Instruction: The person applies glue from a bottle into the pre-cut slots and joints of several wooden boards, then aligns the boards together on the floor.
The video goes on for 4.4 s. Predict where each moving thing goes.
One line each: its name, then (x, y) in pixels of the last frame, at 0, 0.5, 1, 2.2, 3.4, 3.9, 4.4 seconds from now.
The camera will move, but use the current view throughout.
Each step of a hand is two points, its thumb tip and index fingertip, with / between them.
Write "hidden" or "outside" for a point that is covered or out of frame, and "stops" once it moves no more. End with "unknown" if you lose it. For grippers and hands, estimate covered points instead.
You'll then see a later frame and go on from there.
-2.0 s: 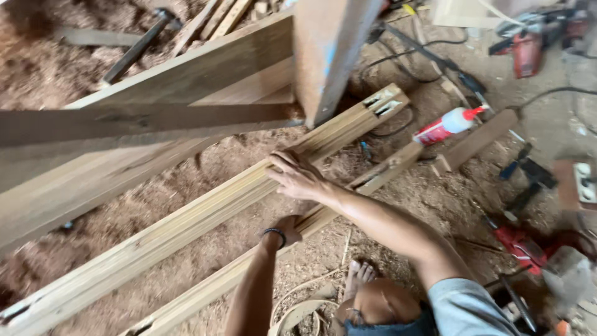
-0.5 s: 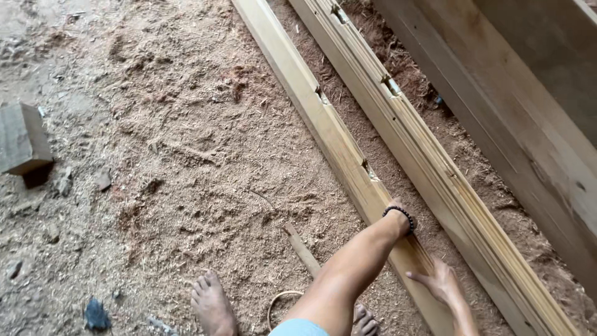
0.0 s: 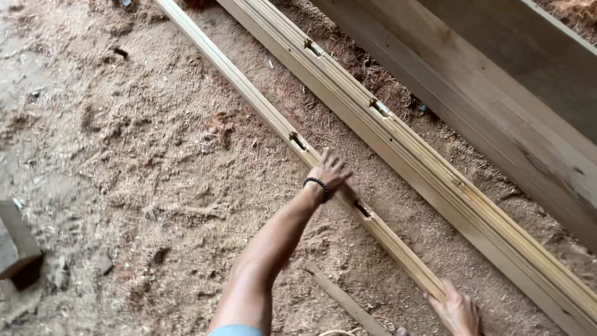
mortised wooden rail (glue-filled slots): (364, 96) (364, 96) (364, 96) (361, 107) (345, 99) (333, 97) (348, 110)
left hand: (334, 198)/(353, 176) (337, 185)/(345, 181) (335, 179)/(342, 180) (333, 203)/(339, 186) (333, 200)/(341, 186) (330, 198)/(338, 182) (325, 199)/(334, 178)
right hand: (427, 301)/(441, 289) (429, 295)/(441, 274) (425, 322)/(438, 295) (438, 162)/(441, 177) (421, 177)/(436, 173) (415, 176)/(426, 169) (396, 181)/(416, 156)

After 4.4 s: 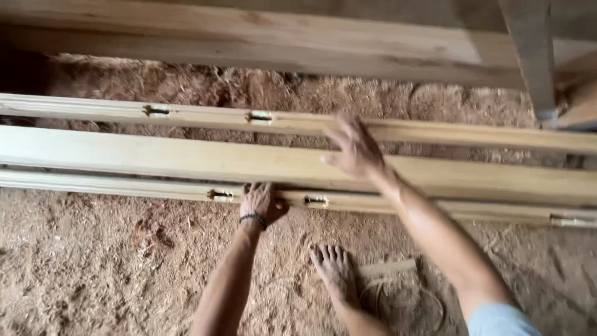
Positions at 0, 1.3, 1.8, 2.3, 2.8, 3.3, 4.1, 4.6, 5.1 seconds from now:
mortised wooden rail (two close middle slots): (294, 199) (292, 196) (290, 197) (290, 197) (296, 195) (319, 203) (346, 200) (365, 204) (459, 229)
grooved wooden rail (end slots): (261, 162) (258, 145) (261, 151) (256, 149) (388, 170) stops
left hand: (284, 214)/(276, 191) (297, 209)/(271, 161) (296, 210)/(276, 166) (295, 214)/(283, 173) (294, 212)/(283, 193) (378, 214)/(383, 194) (389, 194)/(383, 191) (402, 199)/(368, 193) outside
right hand: (320, 165)/(317, 131) (345, 168)/(349, 140) (345, 171)/(346, 147) (355, 173)/(359, 144) (372, 224)/(386, 188) (414, 228)/(426, 212) outside/(463, 332) outside/(461, 324) outside

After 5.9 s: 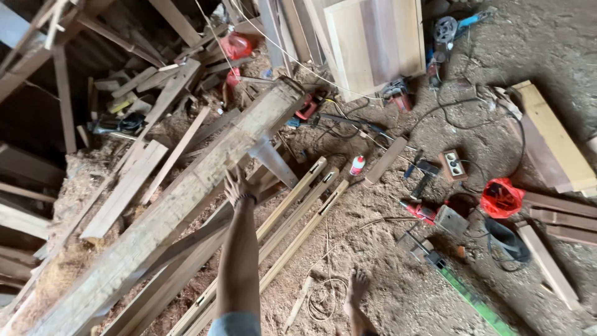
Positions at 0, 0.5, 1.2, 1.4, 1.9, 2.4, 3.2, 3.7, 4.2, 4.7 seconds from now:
left hand: (257, 188)/(236, 166) (272, 171)/(238, 151) (288, 138)/(272, 139) (341, 117)/(329, 118) (563, 218)/(562, 210) (573, 315)/(569, 311) outside unknown
right hand: (357, 278)/(358, 262) (398, 252)/(396, 247) (426, 217)/(425, 217) (451, 183)/(443, 180) unknown

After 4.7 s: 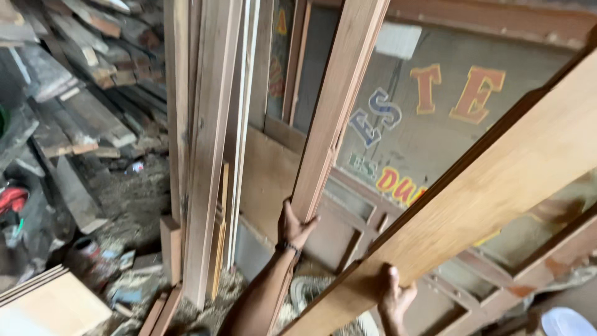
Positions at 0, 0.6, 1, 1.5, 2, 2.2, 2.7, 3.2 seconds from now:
wide golden mortised board: (466, 210) (463, 170) (450, 155) (473, 140) (441, 173) (409, 175) (262, 246) hidden
pinkish-brown grooved board: (317, 154) (343, 134) (360, 129) (345, 198) stops
left hand: (320, 221)/(290, 199) (336, 216)/(313, 197) (345, 212)/(325, 193) (359, 262)/(356, 241) (354, 291)/(349, 295) (344, 287)/(343, 288) outside unknown
right hand: (394, 270)/(392, 268) (388, 263)/(390, 263) (382, 252)/(385, 252) (384, 255)/(383, 254) (414, 236)/(412, 230) (404, 213)/(397, 207) (256, 270)/(262, 261) unknown

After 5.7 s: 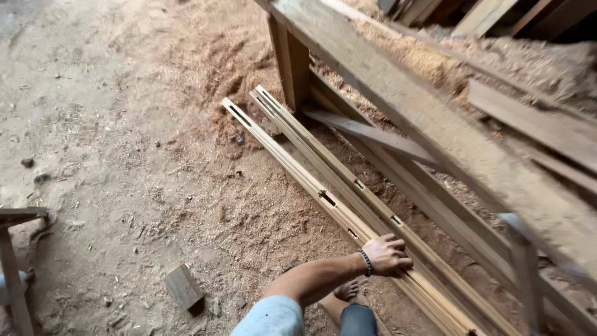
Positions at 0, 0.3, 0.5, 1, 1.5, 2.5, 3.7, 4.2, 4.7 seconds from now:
mortised wooden rail (two close middle slots): (359, 239) (359, 239) (359, 239) (359, 239) (359, 239) (359, 239) (359, 239) (359, 239) (406, 273)
wide golden mortised board: (406, 273) (388, 268) (372, 265) (340, 257) (337, 253) (367, 241) (361, 235) stops
left hand: (406, 286)/(413, 268) (367, 250)/(370, 240) (351, 246)/(354, 239) (326, 239)/(331, 234) (327, 241)/(334, 233) (346, 223)/(357, 218) (357, 242)/(362, 235) (362, 234)/(361, 229) (354, 244)/(371, 234)

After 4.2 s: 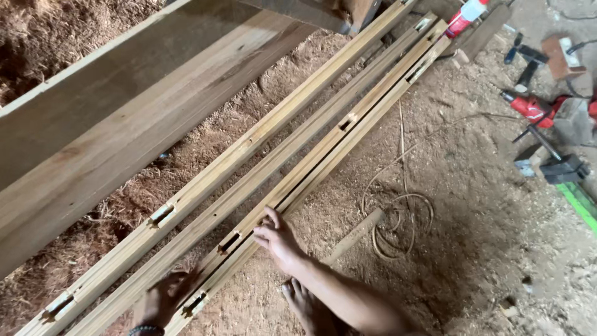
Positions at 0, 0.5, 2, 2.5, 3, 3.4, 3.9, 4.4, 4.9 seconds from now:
mortised wooden rail (two close middle slots): (187, 313) (244, 251) (263, 254) (402, 134) stops
wide golden mortised board: (216, 257) (217, 254) (227, 230) (326, 150) stops
red and white glue bottle: (465, 17) (465, 17) (465, 17) (465, 17) (465, 17) outside outside outside outside
left hand: (195, 285)/(191, 278) (217, 303)/(192, 272) (256, 297)/(242, 280) (392, 138)/(381, 118) (407, 99)/(400, 61) (412, 103)/(393, 70) (402, 110)/(395, 71) (446, 50)/(434, 25) (488, 8)/outside
right hand: (257, 234)/(266, 210) (290, 220)/(281, 204) (371, 201)/(362, 186) (443, 75)/(437, 67) (461, 26)/(456, 18) (477, 16)/(490, 13) outside (454, 18)/(465, 4) (464, 19)/outside

